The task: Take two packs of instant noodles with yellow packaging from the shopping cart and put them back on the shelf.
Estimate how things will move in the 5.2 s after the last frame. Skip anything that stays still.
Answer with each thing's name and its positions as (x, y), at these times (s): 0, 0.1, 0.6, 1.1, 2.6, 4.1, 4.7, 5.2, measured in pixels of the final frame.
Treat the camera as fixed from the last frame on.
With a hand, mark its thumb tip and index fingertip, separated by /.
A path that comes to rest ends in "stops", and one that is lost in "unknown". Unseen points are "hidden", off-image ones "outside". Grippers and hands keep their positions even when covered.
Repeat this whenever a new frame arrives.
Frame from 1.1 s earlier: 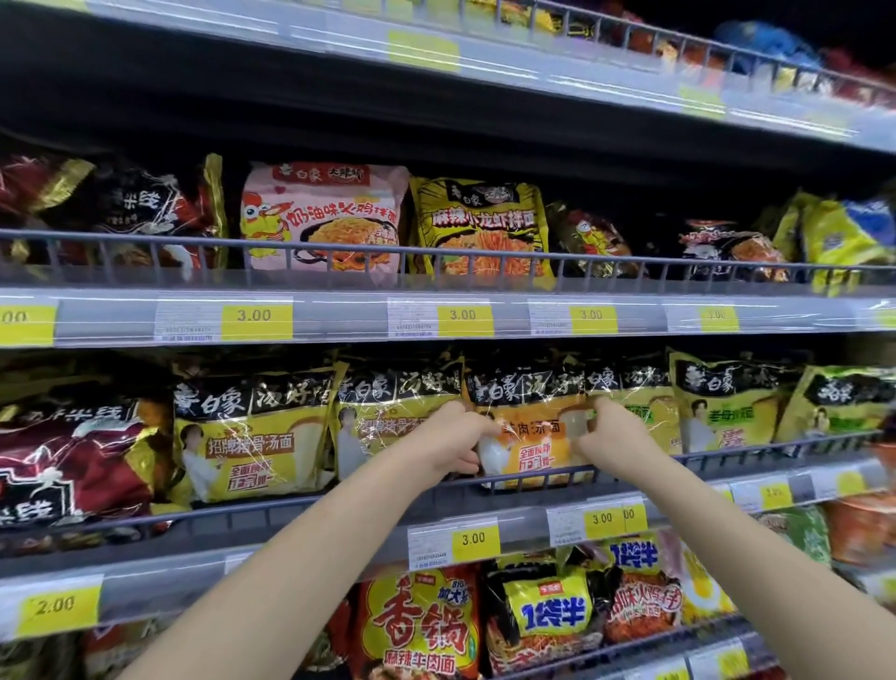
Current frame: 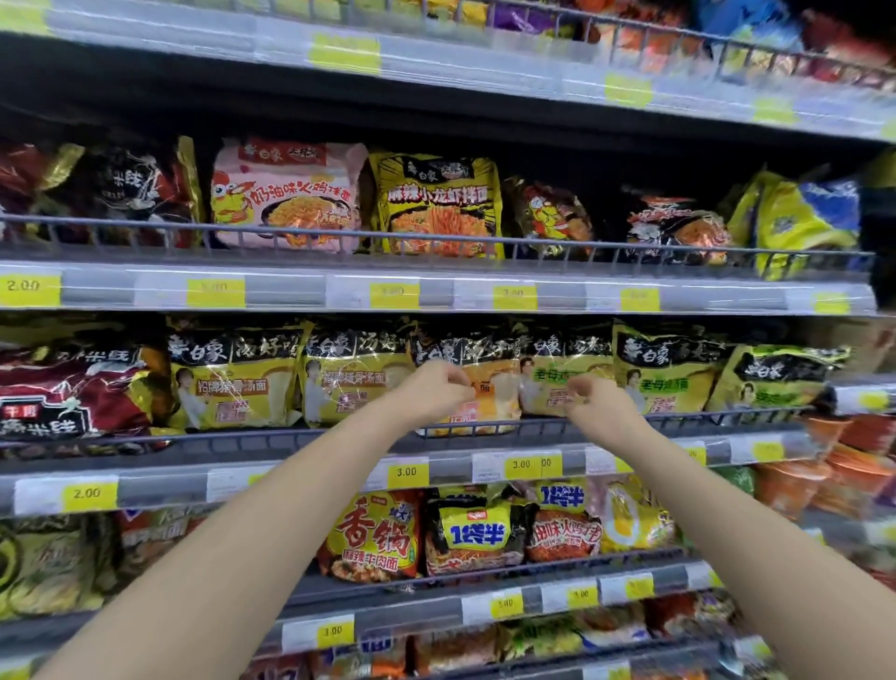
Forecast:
red and yellow noodle pack: (372, 534) (372, 534) (372, 534) (372, 534) (372, 534) (378, 522) (376, 505) (379, 499)
left hand: (476, 388)/(475, 388) (502, 386)/(498, 384) (558, 374)/(528, 371) (562, 388)/(549, 383) (594, 408)/(604, 409) (342, 544)/(339, 530) (347, 552)/(330, 531) (351, 561)/(344, 500)
right hand: (568, 404)/(566, 379) (593, 405)/(590, 378) (618, 393)/(612, 383) (598, 396)/(593, 385) (631, 408)/(616, 403) (412, 555)/(405, 567) (405, 549)/(400, 525) (397, 553)/(393, 496)

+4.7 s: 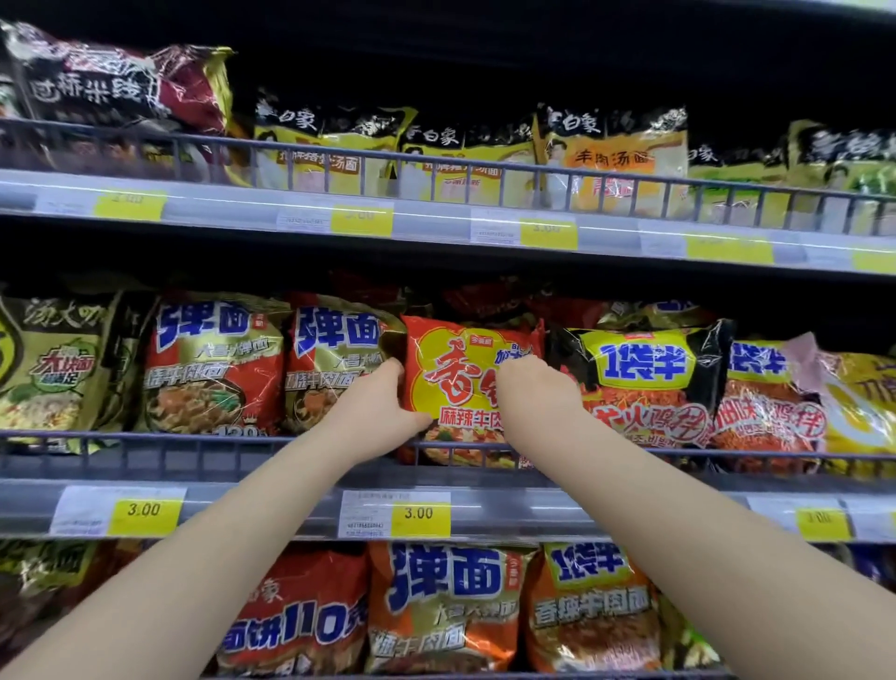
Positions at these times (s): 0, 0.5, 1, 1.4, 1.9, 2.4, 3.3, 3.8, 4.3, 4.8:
red and yellow noodle pack: (469, 388) (470, 389) (475, 389) (489, 382) stops
red and gold noodle pack with blue lettering: (213, 366) (213, 366) (213, 366) (213, 366) (213, 366) (213, 366) (202, 364) (200, 365) (203, 367) (180, 363)
olive-yellow noodle pack with black droplet logo: (59, 367) (59, 367) (59, 367) (59, 367) (59, 367) (59, 367) (59, 367) (59, 367) (59, 367) (36, 372)
left hand: (437, 411)/(416, 376) (442, 427)/(439, 330) (423, 412)/(411, 346) (292, 394)/(277, 369) (327, 377)/(311, 362) (320, 373)/(295, 349) (169, 362)/(180, 358) (144, 370)/(143, 374) (157, 387)/(148, 380) outside/(16, 336)
right hand: (524, 407)/(512, 384) (511, 416)/(506, 328) (509, 410)/(505, 358) (382, 399)/(375, 392) (359, 396)/(357, 395) (347, 408)/(365, 387) (314, 385)/(323, 391) (243, 381)/(238, 386) (246, 386)/(289, 339) (160, 356)/(176, 350)

